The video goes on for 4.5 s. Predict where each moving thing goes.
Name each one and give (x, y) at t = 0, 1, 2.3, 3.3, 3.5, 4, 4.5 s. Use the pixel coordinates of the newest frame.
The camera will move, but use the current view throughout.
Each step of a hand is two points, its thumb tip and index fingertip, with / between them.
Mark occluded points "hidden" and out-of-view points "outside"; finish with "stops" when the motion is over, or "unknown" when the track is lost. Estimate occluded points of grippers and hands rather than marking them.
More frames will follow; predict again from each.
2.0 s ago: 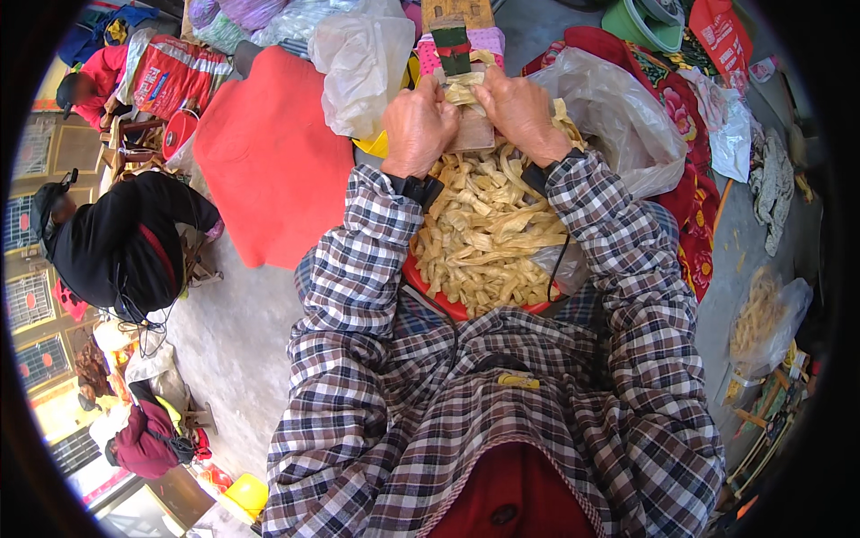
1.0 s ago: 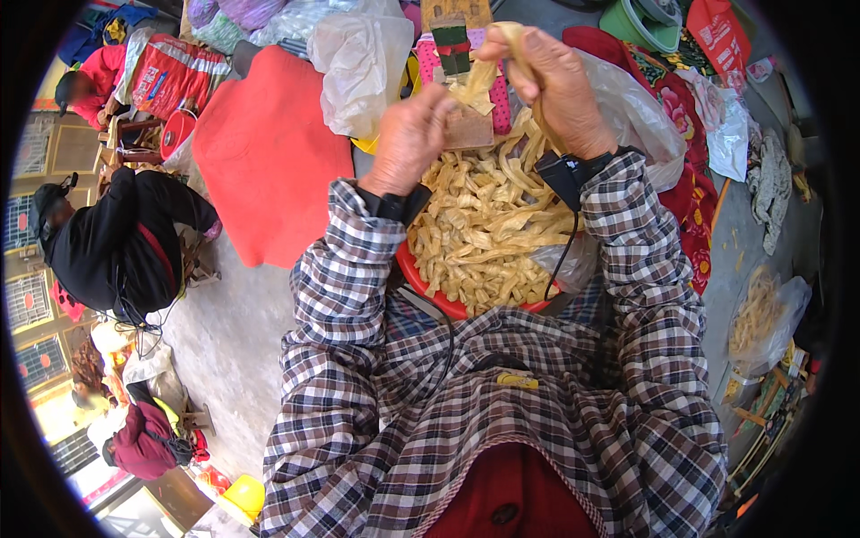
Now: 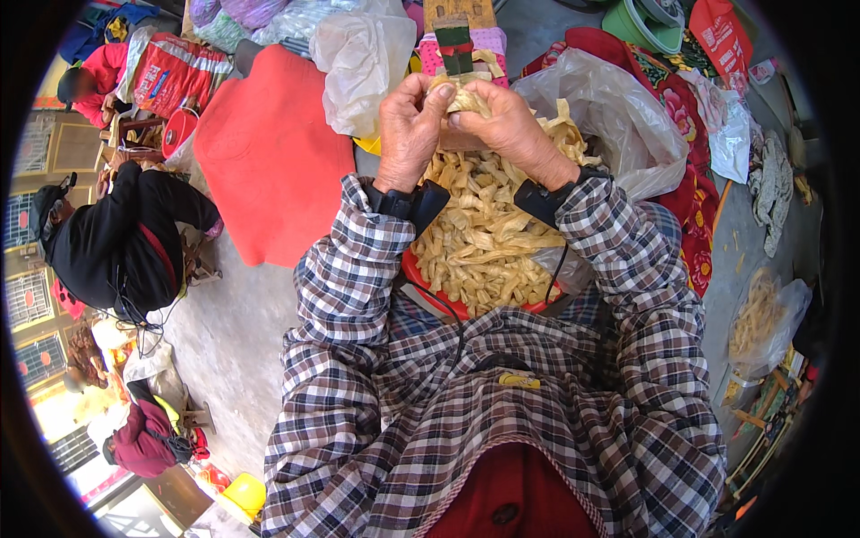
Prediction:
left hand: (449, 86)/(450, 93) (461, 125)/(460, 94) (465, 112)/(452, 91) (440, 92)/(432, 87) (452, 125)/(440, 119) (416, 86)/(412, 92) (446, 96)/(438, 93)
right hand: (454, 115)/(448, 101) (466, 114)/(475, 103) (481, 77)/(488, 83) (478, 86)/(488, 82) (479, 87)/(491, 88) (467, 96)/(482, 112) (455, 105)/(462, 106)

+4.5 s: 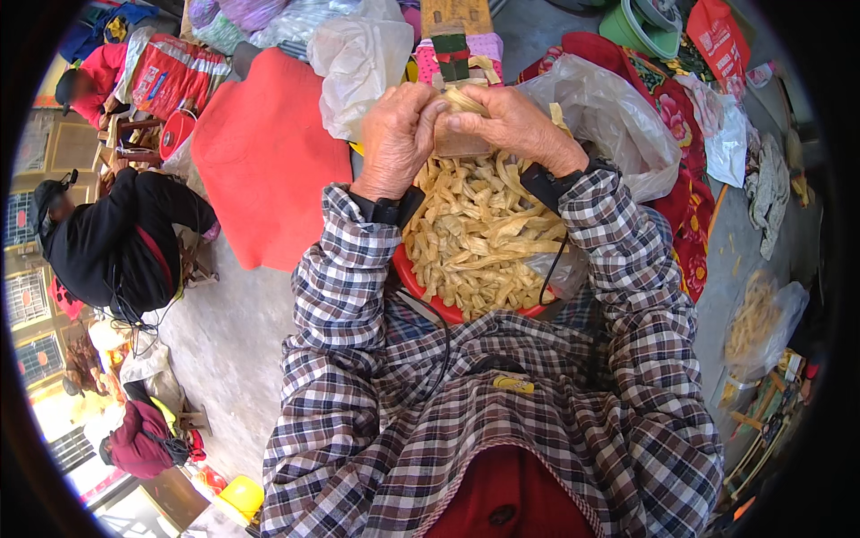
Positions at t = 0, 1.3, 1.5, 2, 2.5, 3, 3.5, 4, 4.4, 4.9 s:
long pale yellow tofu skin strip: (460, 100) (455, 121) (459, 130) (469, 127) (462, 120) (466, 95) (464, 104) stops
left hand: (443, 103)/(435, 100) (451, 127)/(446, 115) (460, 141)/(458, 130) (452, 128)/(456, 114) (453, 109)/(451, 109) (444, 102)/(439, 94) (459, 130)/(452, 124) (455, 116)/(450, 95) (453, 117)/(444, 114) (460, 113)/(459, 140)
right hand: (451, 112)/(459, 113) (459, 127)/(465, 131) (462, 117)/(468, 124) (468, 107)/(481, 128) (466, 96)/(475, 131) (479, 75)/(480, 101) (478, 84)/(485, 95) (477, 89)/(484, 117) (465, 99)/(468, 120) (470, 107)/(466, 122)

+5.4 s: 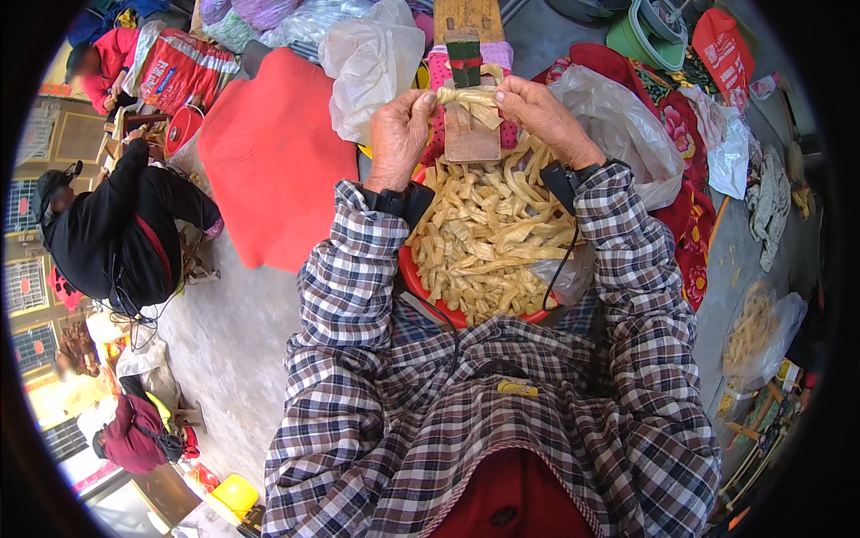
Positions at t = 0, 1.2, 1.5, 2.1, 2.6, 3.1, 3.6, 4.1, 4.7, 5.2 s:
long pale yellow tofu skin strip: (468, 97) (468, 103) (502, 63) (477, 113) (466, 121) (470, 107) (512, 122) (479, 111) (470, 95) (470, 121)
left hand: (434, 95)/(439, 96) (439, 100)/(437, 101) (465, 111)/(461, 112) (464, 99)/(466, 105) (463, 103)/(467, 102) (460, 116)/(454, 108) (504, 140)/(494, 162) (497, 132)/(488, 125) (451, 101)/(447, 98) (468, 137)/(457, 117)
right hand: (492, 92)/(497, 108) (480, 107)/(492, 127) (523, 61)/(495, 59) (472, 124)/(478, 109) (472, 122)/(474, 107) (484, 105)/(472, 114) (501, 65)/(496, 95) (480, 88)/(486, 101) (484, 90)/(494, 88) (474, 116)/(487, 124)

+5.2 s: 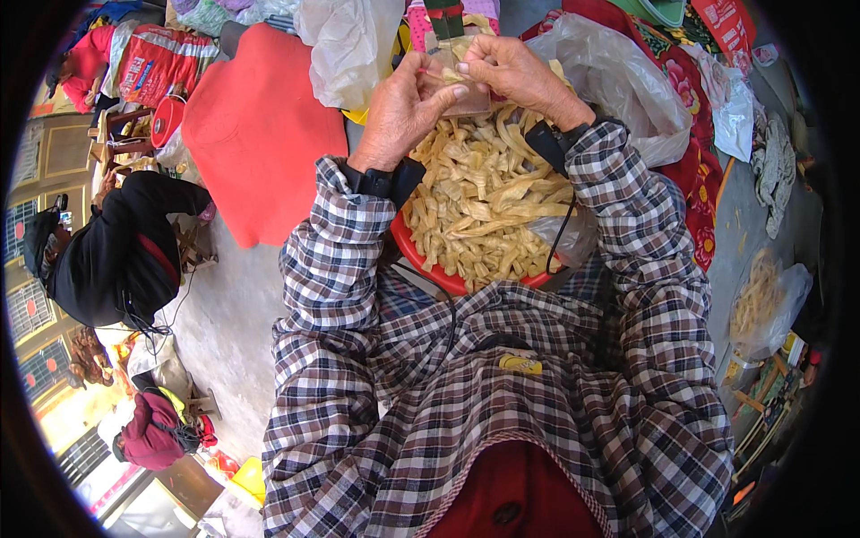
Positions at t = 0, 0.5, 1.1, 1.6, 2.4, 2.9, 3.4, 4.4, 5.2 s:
long pale yellow tofu skin strip: (454, 73) (438, 53) (455, 60) (460, 66) (454, 67) (477, 58) (467, 65) (463, 49) (478, 9)
left hand: (453, 90)/(440, 71) (390, 50)/(384, 57) (435, 66)/(432, 61) (442, 56)/(443, 58) (437, 73)/(430, 57) (455, 65)/(453, 84) (481, 90)/(476, 71) (448, 78)/(433, 68) (451, 68)/(447, 69)
right hand: (457, 66)/(473, 75) (476, 60)/(492, 85) (454, 85)/(455, 58) (459, 69)/(461, 54) (464, 66)/(449, 70) (480, 19)/(475, 40) (464, 41)/(463, 48) (468, 51)/(485, 54) (492, 17)/(467, 15)

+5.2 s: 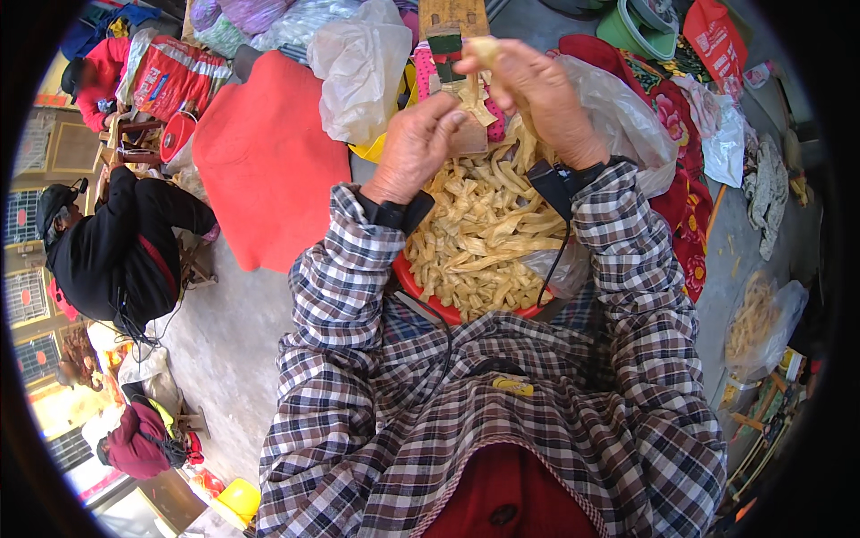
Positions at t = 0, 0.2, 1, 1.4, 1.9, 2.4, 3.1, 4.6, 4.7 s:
long pale yellow tofu skin strip: (481, 56) (462, 99) (464, 103) (455, 109) (470, 119) (475, 106) stops
left hand: (455, 111)/(451, 111) (451, 105)/(444, 101) (458, 113)/(454, 100) (444, 117)/(437, 105) (463, 125)/(448, 134) (479, 122)/(470, 108) (462, 121)/(453, 121) (490, 260)/(509, 234) (492, 262)/(511, 235)
right hand: (494, 65)/(472, 62) (459, 114)/(458, 94) (464, 109)/(469, 101) (464, 98)/(457, 111) (469, 81)/(461, 104) (478, 71)/(475, 89) (473, 73)/(483, 87) (478, 95)/(488, 97) (478, 96)/(489, 97)

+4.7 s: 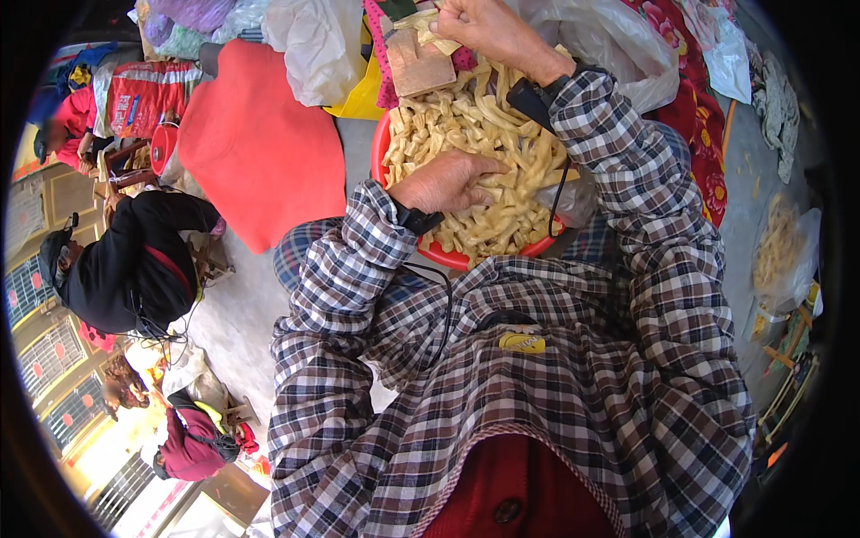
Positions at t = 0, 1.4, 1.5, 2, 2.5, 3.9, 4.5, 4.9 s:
long pale yellow tofu skin strip: (521, 180) outside outside (391, 39) (373, 56) (408, 24) (400, 54) (409, 34)
left hand: (490, 200)/(506, 167) (380, 45)/(378, 44) (380, 44)/(376, 43) (396, 47)/(388, 46) (384, 33)/(395, 39) (394, 42)/(400, 50) (429, 65)/(421, 58) (418, 69)/(407, 70)
right hand: (434, 24)/(448, 24) outside (396, 23)/(382, 2) (406, 62)/(406, 65) (398, 53)/(397, 29) outside/(435, 17) (402, 26)/(413, 40) (421, 3)/(441, 19)

